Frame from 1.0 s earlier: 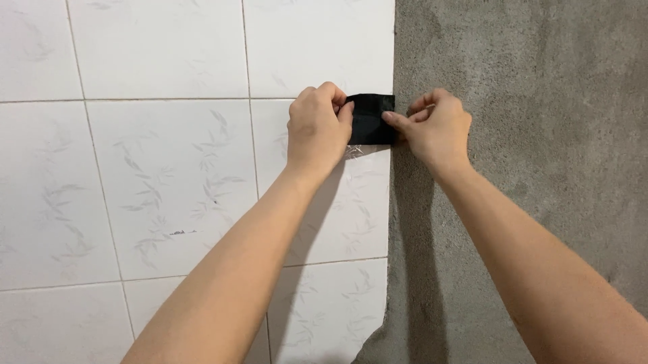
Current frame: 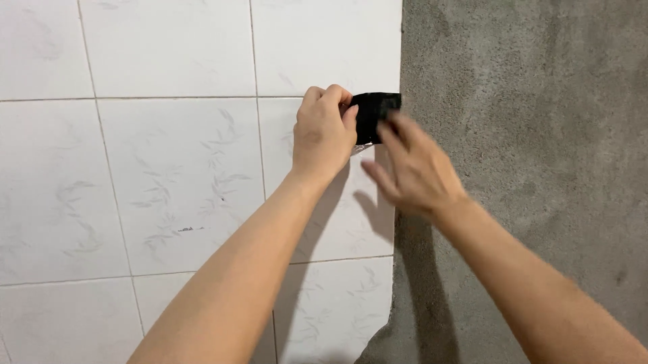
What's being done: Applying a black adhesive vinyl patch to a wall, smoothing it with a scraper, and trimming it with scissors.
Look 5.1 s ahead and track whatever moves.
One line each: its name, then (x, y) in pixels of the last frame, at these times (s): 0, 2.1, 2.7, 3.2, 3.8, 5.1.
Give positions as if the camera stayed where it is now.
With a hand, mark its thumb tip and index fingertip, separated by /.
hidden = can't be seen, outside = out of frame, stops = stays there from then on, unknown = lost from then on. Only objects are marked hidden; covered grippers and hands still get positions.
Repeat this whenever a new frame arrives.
white slotted plastic scraper: hidden outside outside outside outside (382, 140)
right hand: (363, 166)/(381, 123) outside outside outside outside (409, 139)/(418, 105)

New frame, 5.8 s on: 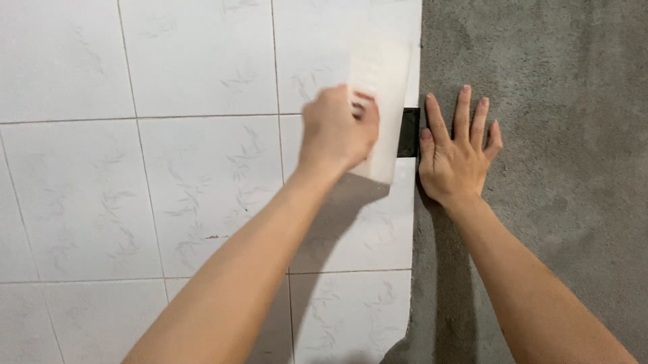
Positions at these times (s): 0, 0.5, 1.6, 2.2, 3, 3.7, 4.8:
white slotted plastic scraper: (380, 111) (373, 154) (367, 167) (368, 185) (378, 123) (372, 151) outside
thin black vinyl offcut: hidden (380, 143) (377, 163) (377, 178) (386, 118) (373, 142) hidden
left hand: (373, 110)/(368, 117) (387, 175)/(404, 137) (359, 176)/(382, 159) (364, 193)/(382, 177) (380, 139)/(391, 121) (371, 158)/(383, 131) outside
right hand: (430, 133)/(431, 97) (423, 172)/(455, 120) (402, 184)/(389, 148) (401, 196)/(388, 165) (409, 139)/(392, 108) (414, 180)/(397, 133) outside

